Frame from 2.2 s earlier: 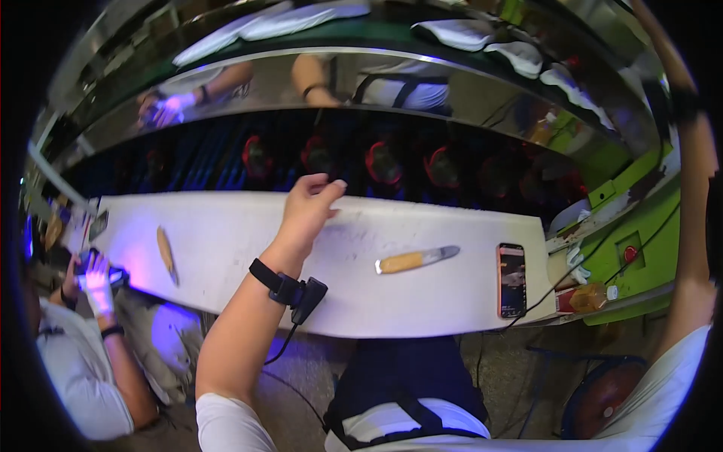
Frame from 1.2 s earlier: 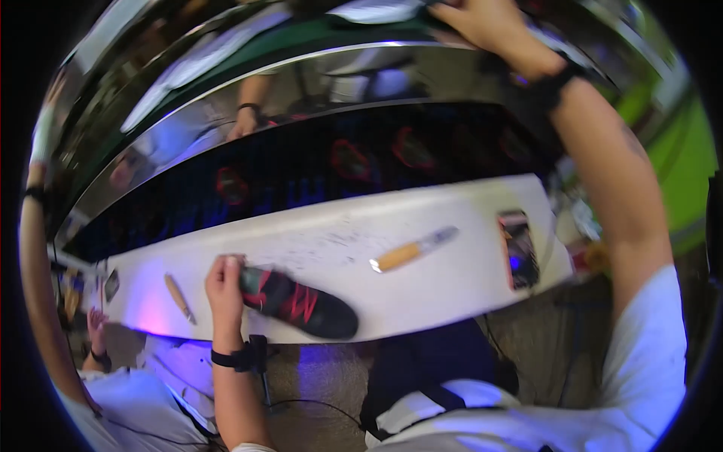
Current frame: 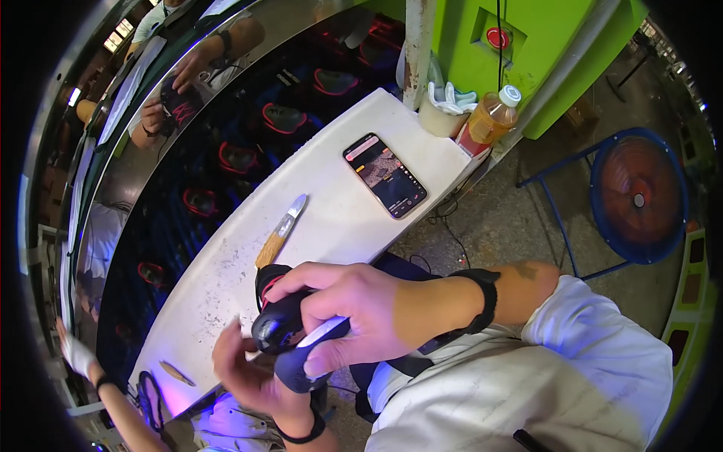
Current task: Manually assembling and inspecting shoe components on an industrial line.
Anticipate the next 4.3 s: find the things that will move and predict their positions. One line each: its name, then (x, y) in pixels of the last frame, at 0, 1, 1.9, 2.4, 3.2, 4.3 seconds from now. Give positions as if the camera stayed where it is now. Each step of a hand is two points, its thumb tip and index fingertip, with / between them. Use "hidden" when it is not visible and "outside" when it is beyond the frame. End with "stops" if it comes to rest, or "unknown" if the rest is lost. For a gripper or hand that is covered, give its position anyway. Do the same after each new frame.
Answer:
black shoe upper with pink laces: (278, 307) (287, 338) (295, 352) (300, 357) (295, 316) (294, 298)
white sole with black tread: (311, 350) (343, 374) (364, 383) (375, 392) (375, 343) (350, 322)
left hand: (292, 344)/(240, 334) (350, 392)/(310, 389) (375, 399)/(329, 401) (379, 401)/(342, 413) (378, 347)/(349, 345) (360, 324)/(322, 323)
right hand: (316, 377)/(326, 339) (350, 390)/(347, 354) (371, 401)/(374, 358) (373, 404)/(375, 370) (343, 303)/(336, 310) (358, 356)/(328, 292)

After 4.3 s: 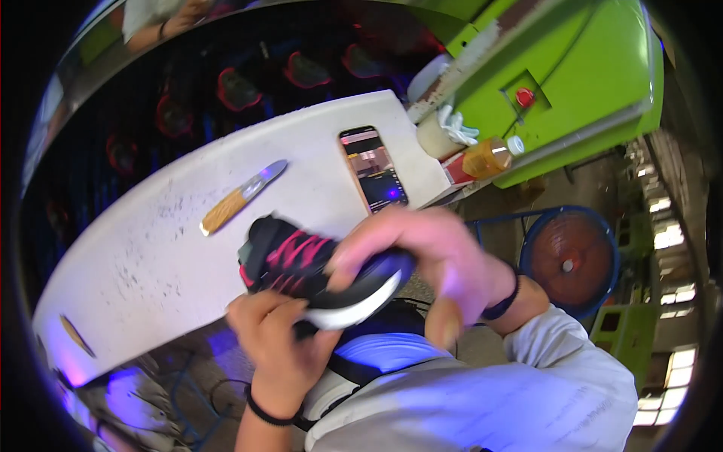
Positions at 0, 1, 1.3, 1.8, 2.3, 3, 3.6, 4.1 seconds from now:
black shoe upper with pink laces: (311, 266) (261, 323) (244, 332) (245, 327) (220, 333) (218, 271) (150, 297) (170, 331)
white sole with black tread: (345, 311) (308, 377) (288, 387) (299, 392) (258, 369) (268, 313) (173, 258) (183, 267)
left hand: (336, 317)/(296, 308) (324, 440)/(252, 407) (295, 434)/(227, 417) (310, 403)/(245, 376) (256, 416)/(201, 385) (217, 363)/(184, 303) (214, 316)/(160, 253) (197, 355)/(154, 309)
right hand: (410, 347)/(353, 267) (313, 412)/(298, 380) (290, 404)/(284, 343) (295, 379)/(300, 364) (265, 368)/(264, 329) (276, 271)/(252, 202) (195, 316)/(143, 242) (183, 316)/(131, 212)

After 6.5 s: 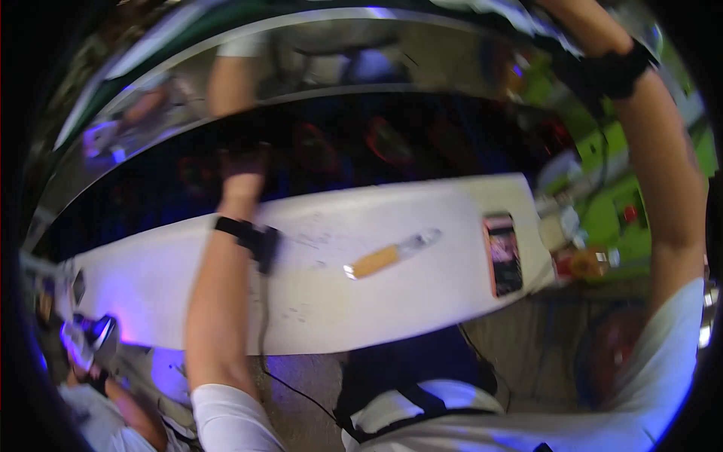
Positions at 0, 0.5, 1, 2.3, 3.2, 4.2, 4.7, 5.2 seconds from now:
black shoe upper with pink laces: (243, 158) (202, 193) (273, 316) (406, 340) (431, 356) (476, 298) (469, 311) (356, 377)
white sole with black tread: hidden hidden (621, 58) (470, 419) (485, 430) (496, 341) (489, 366) (434, 426)
left hand: (262, 164)/(252, 150) (179, 178)/(192, 161) (235, 349)/(204, 316) (462, 432)/(423, 425) (475, 423)/(441, 433) (468, 349)/(458, 338) (459, 353)/(456, 335) outside/(383, 441)

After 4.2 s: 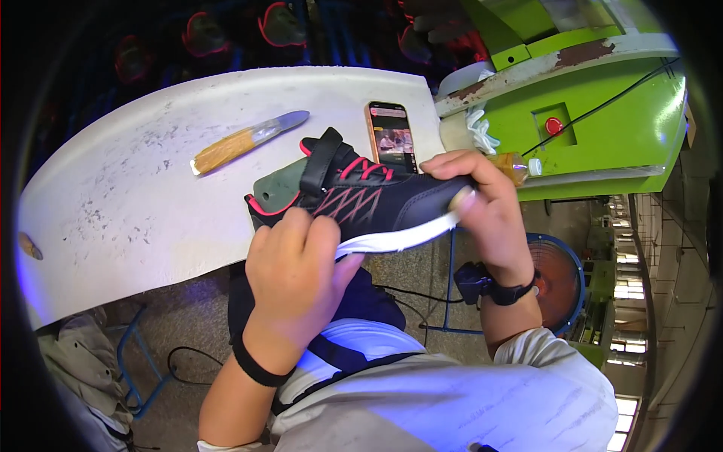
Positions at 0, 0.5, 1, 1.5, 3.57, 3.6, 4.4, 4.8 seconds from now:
black shoe upper with pink laces: (352, 194) (341, 202) (224, 317) (204, 311) (119, 179) (113, 184) (63, 319) (55, 293)
white sole with black tread: (384, 241) (372, 262) (317, 372) (329, 357) (382, 237) (397, 236) (77, 285) (73, 235)
left hand: (350, 260)/(329, 240) (334, 260)/(316, 223) (353, 449)/(238, 403) (378, 433)/(252, 401) (201, 301)/(87, 197) (225, 296)/(53, 162) (128, 344)/(60, 262) (120, 320)/(47, 241)
right hand: (448, 199)/(437, 177) (619, 234)/(464, 167) (302, 377)/(320, 331) (306, 371)/(325, 317) (452, 97)/(341, 94) (473, 82)/(341, 87) (144, 374)/(72, 226) (125, 312)/(76, 211)

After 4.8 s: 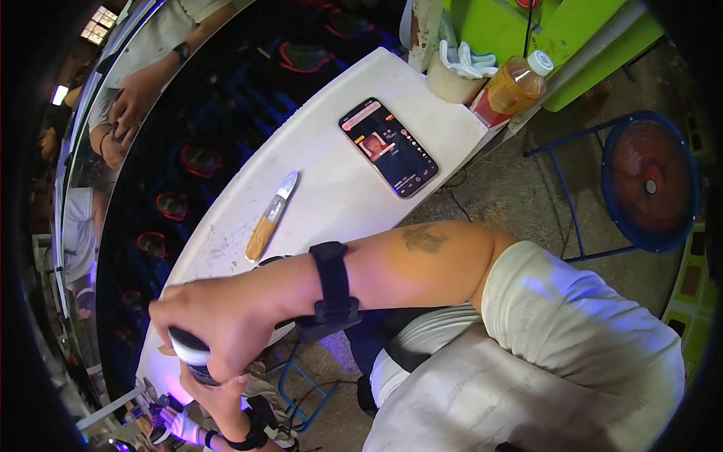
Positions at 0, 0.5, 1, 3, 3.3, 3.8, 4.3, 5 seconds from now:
black shoe upper with pink laces: (201, 373) (237, 370) (221, 284) hidden hidden hidden hidden hidden
white sole with black tread: (190, 345) (223, 343) (232, 257) hidden hidden hidden hidden hidden
black shoe upper with pink laces: hidden hidden hidden (166, 252) (163, 297) (230, 321) (236, 334) (291, 335)
white sole with black tread: hidden hidden hidden hidden hidden (145, 111) (299, 369) (345, 375)
left hand: (240, 373)/(180, 350) (287, 363)/(227, 342) (251, 295)/(196, 269) (172, 244)/(156, 249) (147, 326)/(141, 306) (298, 332)/(258, 315) (206, 372)/(217, 322) (358, 397)/(313, 391)
right hand: (219, 372)/(180, 341) (259, 371)/(177, 325) (192, 269)/(197, 271) unknown

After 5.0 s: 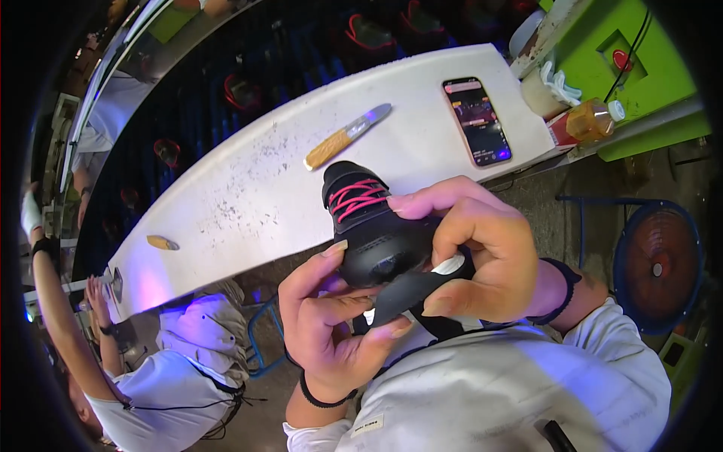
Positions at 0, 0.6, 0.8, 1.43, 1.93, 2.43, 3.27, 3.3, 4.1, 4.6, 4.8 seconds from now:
black shoe upper with pink laces: (371, 226) (382, 248) (394, 240) (415, 189) (425, 168) (313, 231) (342, 269) (336, 268) (309, 246) (298, 238) (338, 194)
white sole with black tread: (412, 288) (422, 318) (442, 315) (443, 236) (463, 197) (438, 237) (380, 319) (374, 311) (336, 294) (315, 266) (362, 232)
left hand: (412, 320)/(355, 305) (420, 329)/(370, 327) (431, 314)/(385, 322) (438, 254)/(410, 240) (452, 216)/(431, 203) (402, 307)/(327, 254) (381, 365)/(313, 335) (372, 355)/(309, 332) (315, 337)/(273, 299) (279, 283)/(268, 261) (294, 265)/(294, 228)
right hand: (420, 318)/(438, 258) (435, 328)/(458, 287) (461, 320)/(461, 246) (507, 152)/(462, 181) (481, 185)/(492, 139) (560, 292)/(379, 251) (377, 318)/(387, 276) (375, 311)/(384, 268) (353, 280)/(357, 250) (318, 266)/(332, 235) (393, 171)/(377, 136)

